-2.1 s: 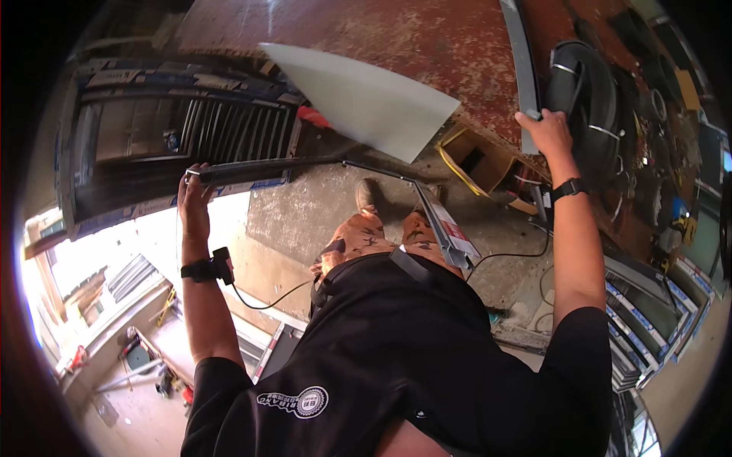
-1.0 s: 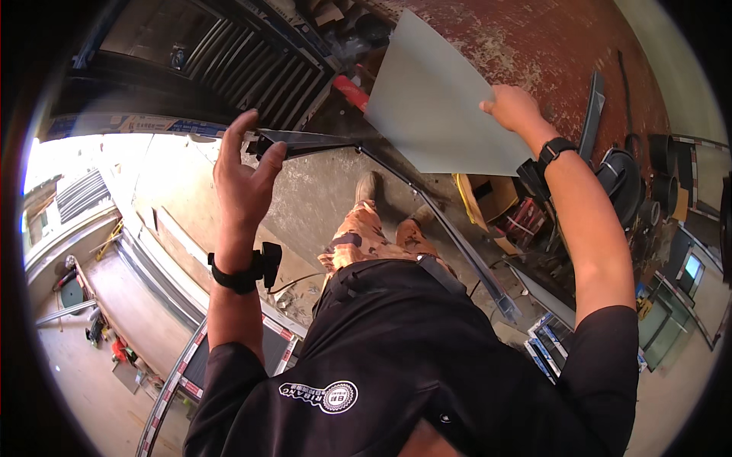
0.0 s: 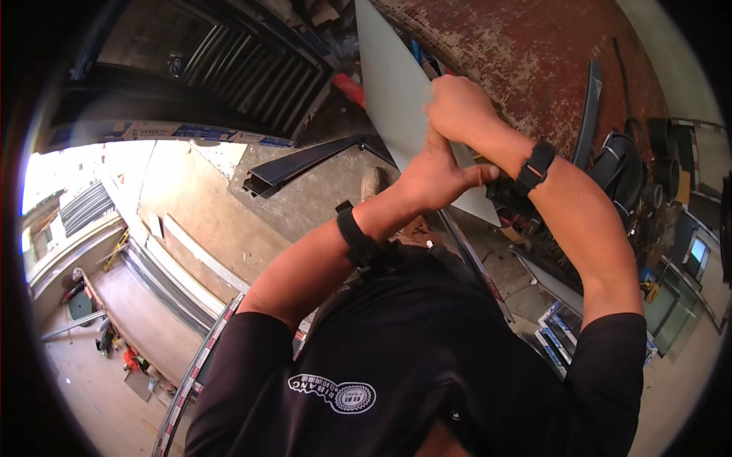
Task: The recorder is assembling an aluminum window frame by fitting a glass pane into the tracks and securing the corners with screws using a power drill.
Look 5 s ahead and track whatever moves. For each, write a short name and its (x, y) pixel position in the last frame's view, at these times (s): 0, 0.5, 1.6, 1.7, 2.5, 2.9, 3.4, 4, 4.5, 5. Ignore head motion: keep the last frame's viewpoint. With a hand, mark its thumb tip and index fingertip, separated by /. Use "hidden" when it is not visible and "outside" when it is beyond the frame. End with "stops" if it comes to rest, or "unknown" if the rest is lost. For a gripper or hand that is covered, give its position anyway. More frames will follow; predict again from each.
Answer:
frosted glass pane: (406, 109) (371, 88) (372, 161) (374, 171) (436, 209) (469, 159) (481, 156) (502, 151) (507, 181) (510, 204)
three-sided aluminum window frame: (375, 154) (375, 154) (375, 154) (375, 154) (379, 149) (408, 170) (410, 171) (412, 179) (410, 181) (412, 186)
left hand: (494, 170)/(455, 119) (420, 154)/(396, 126) (333, 223)/(364, 160) (322, 244)/(361, 179) (279, 183)/(285, 142) (300, 142)/(303, 115) (311, 142)/(308, 113) (316, 124)/(315, 99) (317, 118)/(315, 96) (315, 113)/(313, 95)
right hand: (439, 105)/(440, 101) (385, 101)/(389, 97) (406, 127)/(403, 96) (414, 140)/(417, 117) (568, 220)/(599, 214) (618, 245)/(654, 236) unknown

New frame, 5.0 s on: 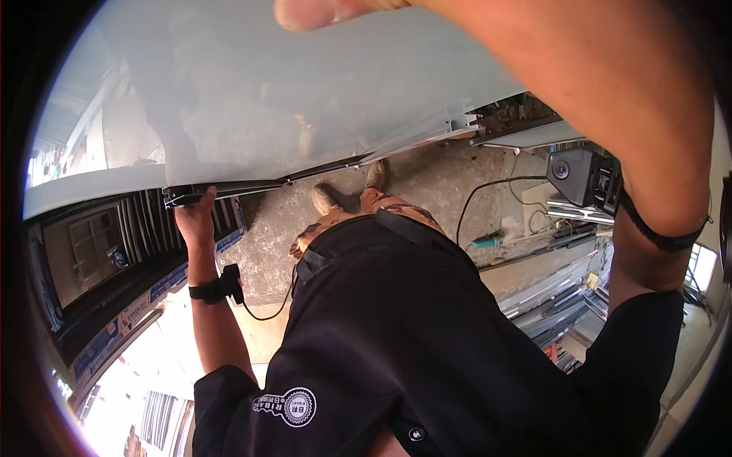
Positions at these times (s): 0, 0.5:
frosted glass pane: (286, 97) (255, 97)
right hand: (462, 18)/outside outside

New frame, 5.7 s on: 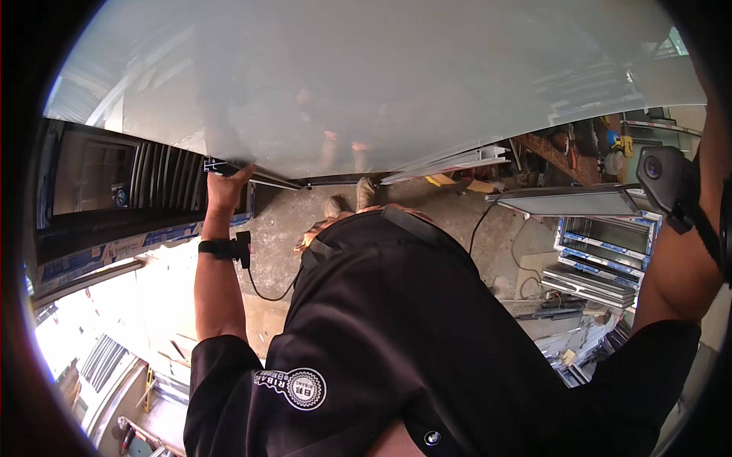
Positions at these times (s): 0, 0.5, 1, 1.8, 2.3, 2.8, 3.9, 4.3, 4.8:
frosted glass pane: hidden hidden (347, 86) (361, 75) (364, 82) (332, 97) (341, 110) (341, 129) (331, 148)
three-sided aluminum window frame: (341, 181) (343, 188) (357, 185) (357, 185) (357, 185) (270, 182) (335, 180) (337, 178) (334, 172)
left hand: (252, 168)/(243, 154) (250, 166)/(244, 157) (209, 149)/(206, 124) (177, 121)/(181, 99) (207, 129)/(207, 117) (186, 149)/(198, 134) (219, 145)/(236, 142) (222, 140)/(238, 138) (216, 139)/(231, 129)

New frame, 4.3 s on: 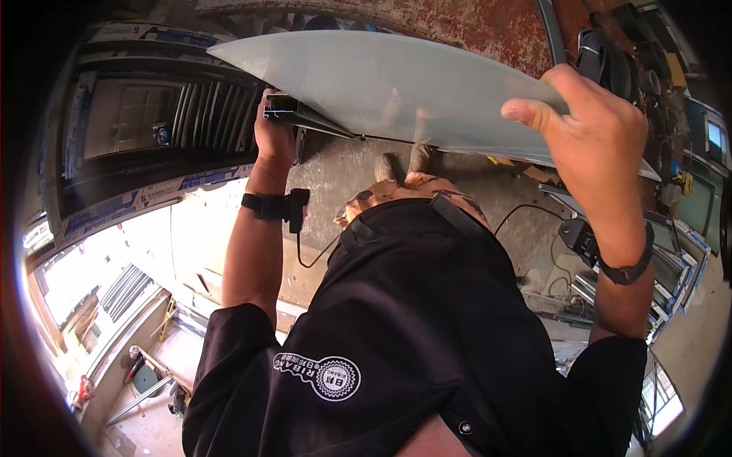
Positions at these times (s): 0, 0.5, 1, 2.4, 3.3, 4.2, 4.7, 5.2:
frosted glass pane: (406, 91) (393, 109) (385, 116) (406, 82) (427, 78) (422, 71) stops
three-sided aluminum window frame: (395, 142) (393, 138) (394, 136) (415, 121) (408, 124) (397, 125) stops
gray aluminum rail: (554, 32) (554, 32) (554, 32) (554, 32) (619, 20) outside outside outside
left hand: (270, 91)/(288, 90) (263, 90)/(281, 79) (258, 88)/(282, 82) outside outside outside outside outside
right hand: (510, 110)/(550, 92) (470, 114)/(504, 103) (455, 116)/(483, 110) (457, 69)/(471, 67) (574, 69)/(577, 57) (599, 77)/(603, 66) (580, 93)/(578, 54) (572, 93)/(570, 56)

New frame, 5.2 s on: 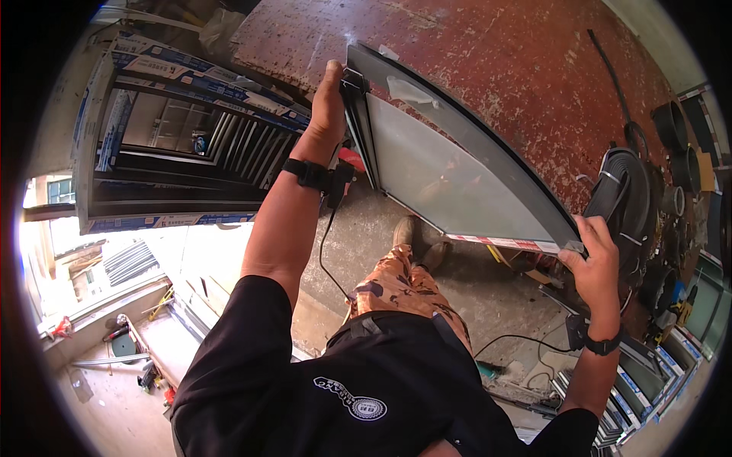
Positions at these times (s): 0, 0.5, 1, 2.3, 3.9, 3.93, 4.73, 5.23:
frosted glass pane: (440, 177) (440, 177) (440, 177) (449, 188) (443, 182) (442, 182) (434, 192) (442, 192)
three-sided aluminum window frame: (412, 213) (412, 213) (412, 213) (427, 217) (428, 217) (426, 216) (427, 217) (433, 221)
gray aluminum rail: (478, 131) (472, 140) (466, 136) (482, 160) (471, 147) (469, 147) (461, 181) (475, 175)
left hand: (333, 61)/(361, 69) (330, 61)/(359, 63) (336, 57)/(366, 63) (319, 63)/(332, 63) (318, 58)/(334, 60) (317, 58)/(332, 61) (315, 72)/(333, 74) (332, 69)/(338, 67)
right hand: (565, 253)/(576, 216) (563, 255)/(573, 218) (558, 247)/(567, 211) (567, 239)/(581, 226) (557, 233)/(572, 220) (556, 233)/(571, 217) (534, 250)/(546, 244) (545, 245)/(555, 236)

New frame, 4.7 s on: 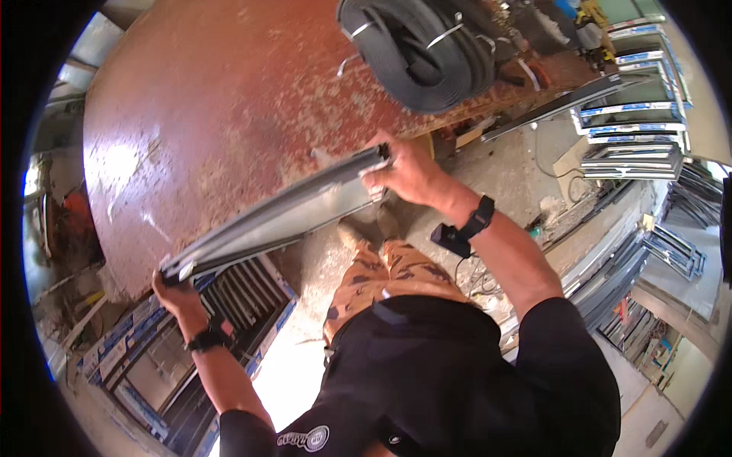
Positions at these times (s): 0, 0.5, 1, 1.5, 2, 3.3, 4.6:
frosted glass pane: (297, 217) (303, 206) (373, 172) (358, 176) (343, 186) (343, 197) (360, 188)
three-sided aluminum window frame: (337, 218) (350, 210) (392, 175) (395, 173) (383, 185) (356, 199) (384, 190)
gray aluminum rail: (274, 208) (277, 189) (288, 170) (273, 172) (257, 189) (255, 194) (263, 194)
left hand: (155, 271)/(163, 256) (156, 260)/(159, 250) (335, 175)/(323, 148) (346, 165)/(323, 151) (342, 153)/(326, 150) (355, 155)/(342, 133) (354, 173)/(344, 141)
right hand: (362, 179)/(369, 157) (370, 158)/(373, 138) (509, 15)/(508, 2) (527, 22)/(526, 18) outside (378, 120)/(368, 125) (442, 88)/(426, 51)

